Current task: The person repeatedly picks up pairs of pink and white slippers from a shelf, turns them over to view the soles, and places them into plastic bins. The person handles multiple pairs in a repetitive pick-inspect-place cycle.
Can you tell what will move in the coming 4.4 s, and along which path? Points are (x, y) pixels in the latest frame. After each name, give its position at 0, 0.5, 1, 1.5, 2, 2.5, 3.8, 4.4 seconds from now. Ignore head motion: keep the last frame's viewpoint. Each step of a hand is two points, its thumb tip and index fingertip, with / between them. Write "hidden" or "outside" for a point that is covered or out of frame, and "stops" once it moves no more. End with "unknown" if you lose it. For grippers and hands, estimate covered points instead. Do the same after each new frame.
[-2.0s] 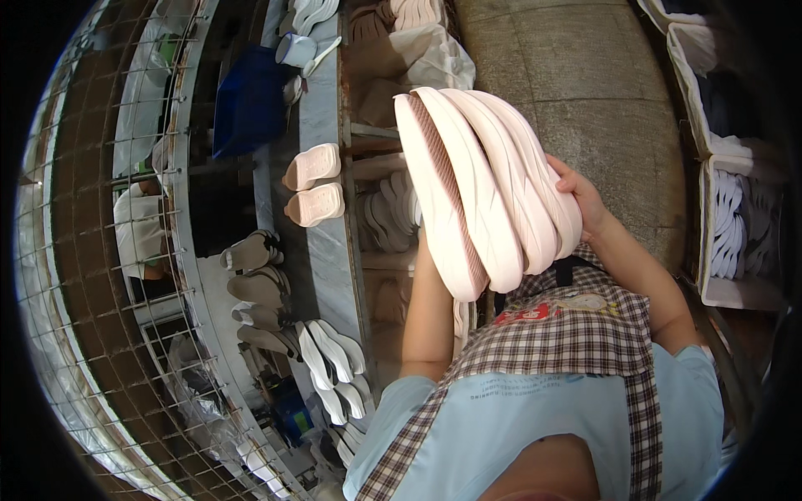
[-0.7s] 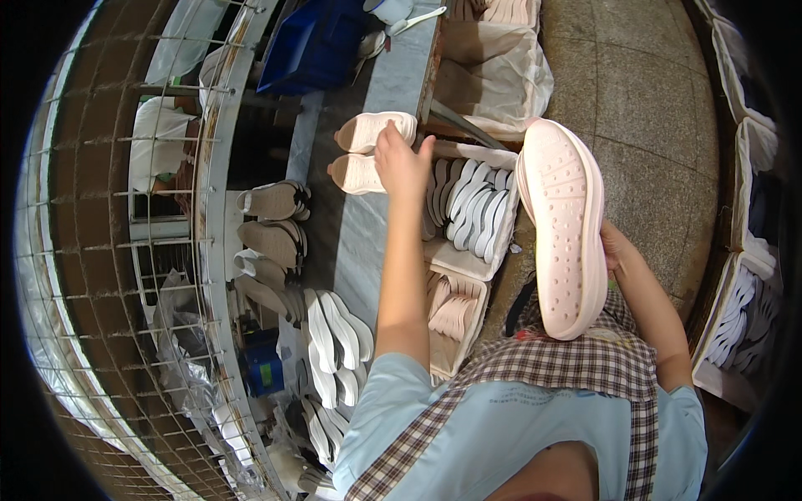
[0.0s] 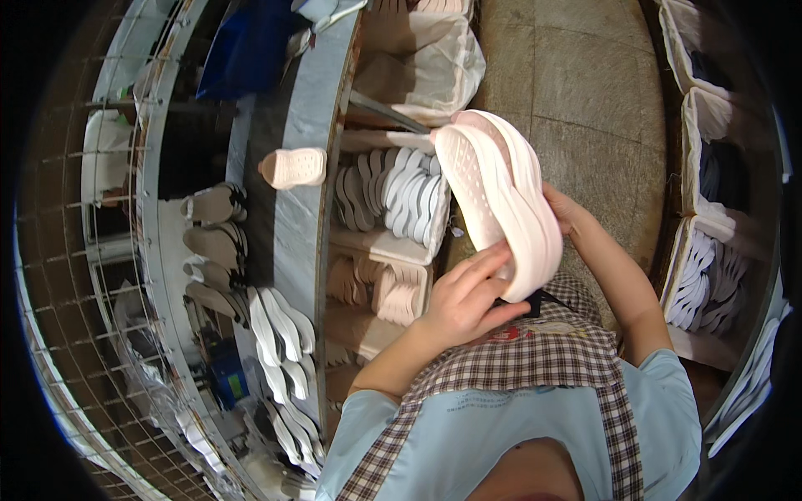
stack of pink soles: (514, 200) (505, 294) (464, 356) (443, 396) (393, 330) (398, 275) (390, 282) (390, 282)
single pink sole: (476, 200) (491, 324) (455, 372) (438, 408) hidden hidden hidden hidden
left hand: (522, 307)/(503, 286) (465, 321)/(458, 291) (425, 363)/(418, 337) (400, 402)/(411, 373) (376, 360)/(361, 348) (388, 296)/(382, 284) (440, 371)/(432, 370) (270, 402)/(257, 402)
right hand: (525, 179)/(503, 188) (500, 273)/(495, 288) (447, 327)/(448, 334) (444, 377)/(447, 385) (489, 313)/(491, 312) (548, 333)/(552, 335) (562, 332)/(564, 333) (549, 327)/(553, 322)

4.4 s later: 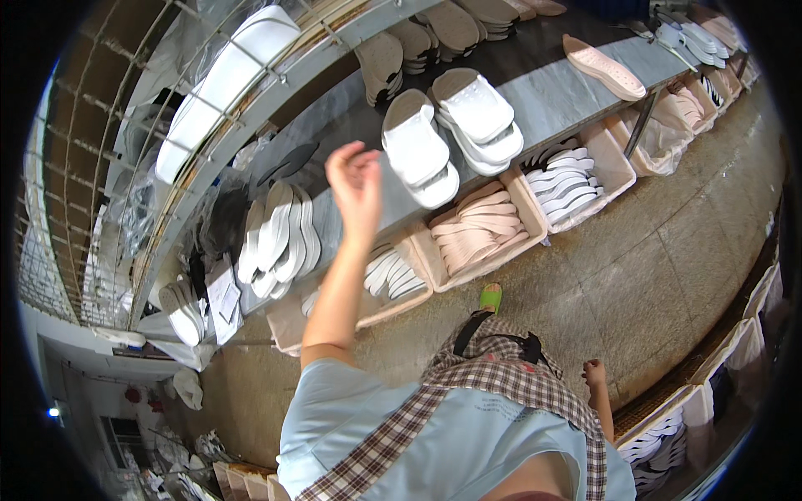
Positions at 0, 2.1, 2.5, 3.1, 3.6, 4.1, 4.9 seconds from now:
stack of white and black soles: (451, 25) (563, 96) (605, 214) (630, 250) (613, 269) (584, 305) (582, 309)
left hand: (375, 165)/(353, 148) (549, 87)/(554, 98) (566, 261)/(559, 254) (578, 233)/(605, 234) (597, 209)/(616, 231) (577, 257)/(585, 274) (575, 264)/(584, 280)
right hand: (585, 364)/(587, 363) (614, 185)/(587, 186) (650, 248)/(611, 214) (662, 319)/(643, 268) (658, 301)/(618, 278) (621, 315)/(588, 311) (616, 316)/(584, 317)

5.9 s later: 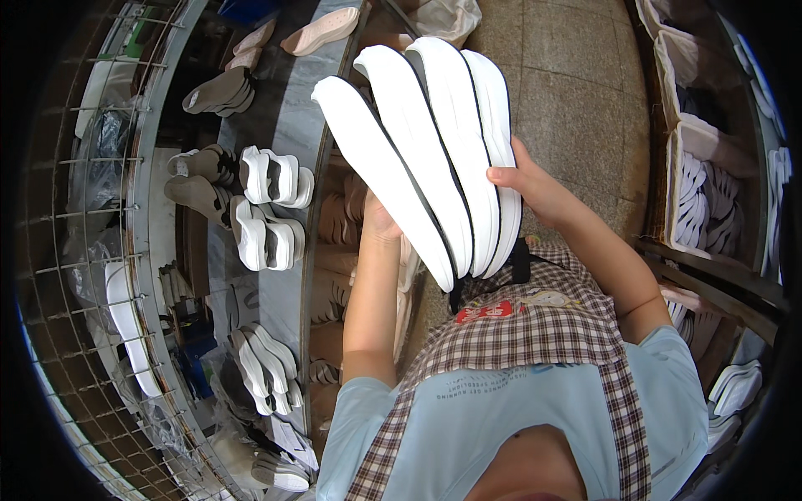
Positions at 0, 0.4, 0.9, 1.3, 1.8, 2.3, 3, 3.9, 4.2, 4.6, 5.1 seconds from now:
stack of white and black soles: (432, 160) (429, 149) (427, 129) (430, 136) (455, 169) (457, 171) (519, 123) (453, 177) (491, 167) (508, 159) (474, 190)
left hand: (398, 168)/(413, 153) (402, 165)/(415, 153) (406, 170)/(411, 152) (406, 173)/(416, 157) (405, 190)/(422, 170) (405, 184)/(428, 167) (384, 173)/(420, 151) (388, 177)/(426, 151) (385, 174)/(425, 140) (384, 171)/(428, 138) (450, 178)/(430, 142)
right hand: (486, 172)/(496, 135) (484, 180)/(498, 126) (495, 181)/(501, 107) unknown

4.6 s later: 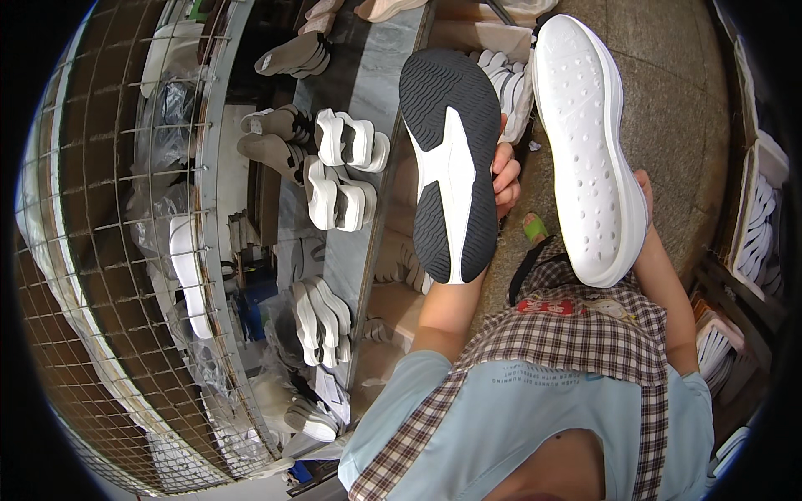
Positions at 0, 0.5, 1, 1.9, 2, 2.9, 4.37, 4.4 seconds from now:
stack of white and black soles: (586, 150) (548, 177) (542, 206) (485, 307) (507, 305) (440, 308) (449, 281) (449, 282)
single white sole: (320, 194) (320, 194) (320, 194) (462, 321) (491, 313) (448, 323) hidden hidden
left hand: (459, 147)/(505, 118) (525, 162)/(509, 121) (451, 206)/(425, 179) (432, 409)/(430, 397) (424, 420)/(421, 406) (425, 310)/(421, 302) (444, 281)/(430, 267) (446, 279)/(431, 267)
right hand: (629, 180)/(590, 164) (608, 189)/(575, 155) (551, 210)/(544, 192) (498, 301)/(500, 259) (502, 320)/(505, 276) (445, 333)/(462, 315) (498, 342)/(497, 338) (508, 338)/(508, 335)

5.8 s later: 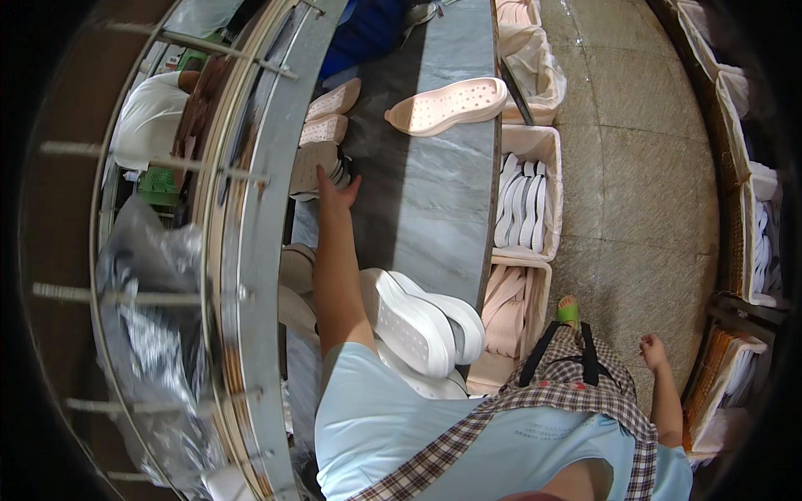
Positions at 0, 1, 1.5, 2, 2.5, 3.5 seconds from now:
stack of white and black soles: (318, 169) (378, 160) (373, 158) (386, 153) (358, 200) (509, 256)
left hand: (317, 164)/(329, 173) (378, 182)/(384, 181) (360, 165)/(366, 163) (386, 173)/(376, 185) (370, 226)/(364, 250) (519, 313)/(489, 301)
right hand: (642, 344)/(641, 342) (561, 234)/(556, 220) (580, 268)/(575, 262) (618, 281)/(617, 277) (628, 288)/(626, 285) (533, 203)/(506, 226)

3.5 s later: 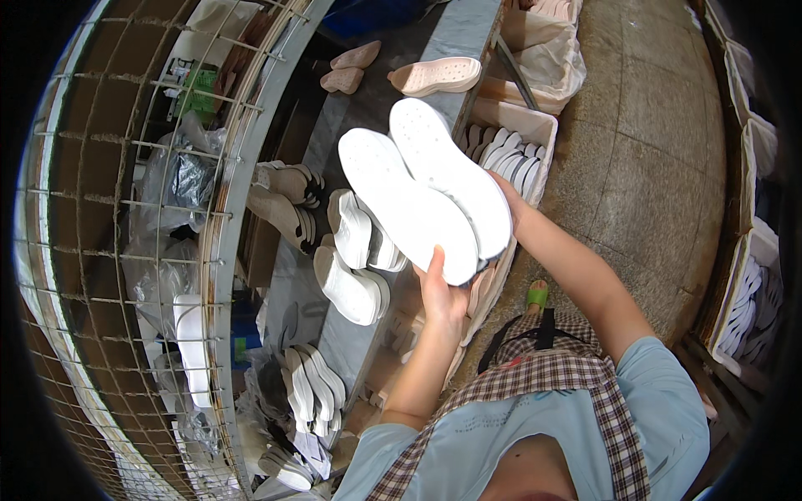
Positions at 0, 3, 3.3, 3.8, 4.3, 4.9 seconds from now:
stack of white and black soles: (429, 194) (560, 273) (571, 289) (567, 293) (559, 270) (545, 245)
left hand: (438, 247)/(426, 236) (530, 249)/(563, 251) (542, 251)/(572, 263) (543, 258)/(567, 273) (535, 249)/(563, 250) (526, 227)/(548, 207)
right hand: (478, 166)/(452, 179) (613, 287)/(593, 276) (610, 282)/(584, 292) (608, 288)/(584, 298) (603, 297)/(597, 278) (587, 336)/(621, 258)

